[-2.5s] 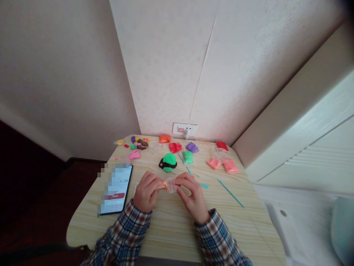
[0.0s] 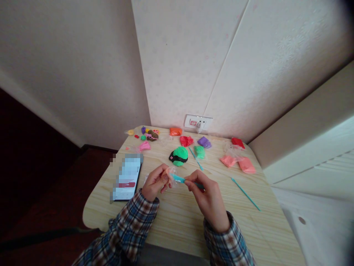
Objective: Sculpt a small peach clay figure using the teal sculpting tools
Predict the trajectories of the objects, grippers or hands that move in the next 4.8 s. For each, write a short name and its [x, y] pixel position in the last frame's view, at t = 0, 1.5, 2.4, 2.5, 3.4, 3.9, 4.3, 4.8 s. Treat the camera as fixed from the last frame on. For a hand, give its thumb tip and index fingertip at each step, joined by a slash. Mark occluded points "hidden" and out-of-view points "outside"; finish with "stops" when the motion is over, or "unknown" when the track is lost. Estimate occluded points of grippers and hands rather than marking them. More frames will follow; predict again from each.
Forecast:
bag of peach clay: [170, 174] [172, 178] [172, 185] [172, 186] [158, 166] [157, 160] stops
teal sculpting knife: [187, 182] [190, 189] [191, 193] [190, 194] [208, 188] [207, 184] [196, 188] [215, 183]
strip of peach clay: hidden hidden hidden hidden [201, 176] [198, 174] [182, 183] [172, 174]
left hand: [170, 174]/[170, 178] [168, 178]/[170, 182] [170, 183]/[171, 187] [171, 184]/[170, 189] [158, 162]/[158, 165] [155, 167]/[155, 154] [185, 187]/[187, 179] [171, 172]/[177, 173]
right hand: [185, 180]/[188, 189] [189, 186]/[194, 195] [188, 190]/[192, 198] [187, 191]/[191, 199] [207, 184]/[206, 189] [206, 182]/[206, 184] [194, 188]/[192, 189] [212, 183]/[214, 183]

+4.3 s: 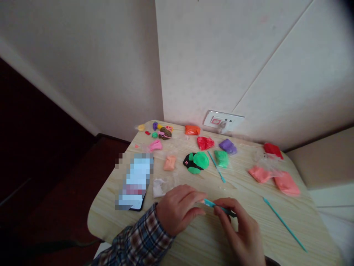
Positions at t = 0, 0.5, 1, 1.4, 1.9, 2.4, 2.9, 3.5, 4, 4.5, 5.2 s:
teal sculpting knife: [217, 207] [241, 202] [259, 200] stops
strip of peach clay: [201, 200] [188, 188] [189, 186] [197, 201] [202, 200] [200, 205] [199, 203] [198, 199] [194, 207] stops
left hand: [207, 211]/[208, 197] [188, 186]/[196, 188] [190, 186]/[197, 185] [203, 201]/[198, 194] [206, 206]/[198, 198] [199, 201]/[198, 202] [200, 201]/[199, 201] [198, 199]/[198, 199] [195, 210]/[198, 211] [195, 212]/[197, 213] [184, 202]/[186, 203]
right hand: [216, 210]/[214, 209] [240, 205]/[241, 202] [258, 200]/[260, 197] [210, 210]/[204, 196] [204, 203]/[204, 204] [199, 207]/[202, 200] [200, 206]/[199, 202] [203, 204]/[199, 202] [192, 208]/[192, 198] [194, 212]/[193, 203] [201, 216]/[195, 211]

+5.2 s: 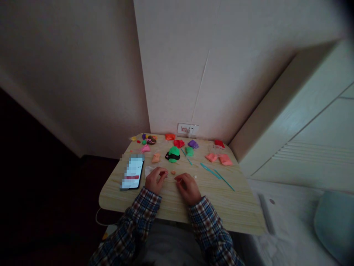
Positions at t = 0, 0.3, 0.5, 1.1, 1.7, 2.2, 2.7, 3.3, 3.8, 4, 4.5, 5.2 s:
left hand: [166, 172]/[168, 174] [169, 174]/[171, 177] [171, 175]/[172, 178] [175, 179]/[176, 178] [174, 178]/[175, 179] [177, 182]/[176, 183] stops

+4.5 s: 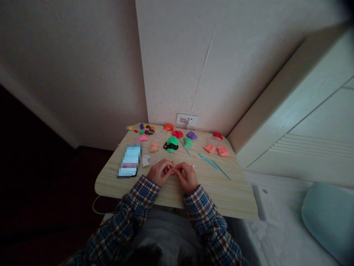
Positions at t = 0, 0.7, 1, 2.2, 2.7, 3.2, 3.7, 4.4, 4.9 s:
left hand: [171, 169]/[173, 169] [173, 171]/[174, 171] [174, 171]/[173, 173] [166, 163]/[170, 163] [167, 163]/[166, 165] [167, 162]/[165, 165] [164, 161]/[165, 163] [162, 161]/[164, 161] [162, 161]/[165, 160]
right hand: [174, 169]/[174, 173] [175, 169]/[174, 174] [175, 169]/[174, 174] [180, 166]/[175, 165] [181, 167]/[176, 167] [179, 166]/[180, 163] [180, 165]/[180, 164] [181, 168]/[180, 169] [182, 166]/[180, 165]

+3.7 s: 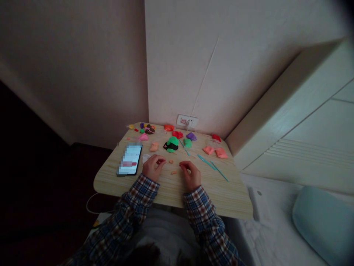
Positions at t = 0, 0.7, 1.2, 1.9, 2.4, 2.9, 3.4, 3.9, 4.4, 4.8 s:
small peach clay figure: [171, 162] [171, 162] [171, 162] [171, 161] [178, 154] [176, 154] [176, 154] [177, 155] [170, 162] [170, 161]
left hand: [166, 160]/[166, 162] [163, 159]/[165, 160] [163, 160]/[166, 159] [167, 161]/[167, 162] [168, 157]/[166, 157] [170, 155]/[169, 156] [171, 156]/[170, 156] [171, 155]/[170, 158] [164, 154]/[163, 154] [171, 158]/[170, 161]
right hand: [180, 164]/[180, 164] [181, 167]/[180, 168] [182, 165]/[180, 164] [172, 160]/[173, 161] [178, 156]/[177, 156] [178, 156]/[175, 157] [176, 157]/[175, 157] [178, 157]/[176, 157] [170, 163]/[171, 163] [173, 162]/[173, 157]

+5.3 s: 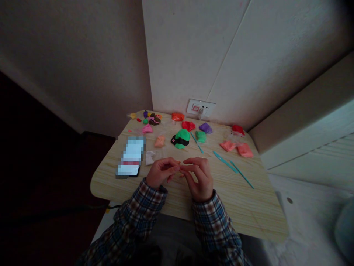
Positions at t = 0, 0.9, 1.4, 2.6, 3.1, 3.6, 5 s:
left hand: [182, 168]/[178, 171] [183, 165]/[179, 168] [169, 154]/[170, 157] [168, 155]/[166, 156] [162, 154]/[164, 156] [164, 155]/[163, 157] [181, 165]/[181, 163]
right hand: [183, 169]/[180, 170] [183, 169]/[181, 169] [208, 156]/[203, 160] [192, 157]/[190, 154] [178, 163]/[178, 160] [177, 163]/[176, 162] [187, 164]/[185, 164]

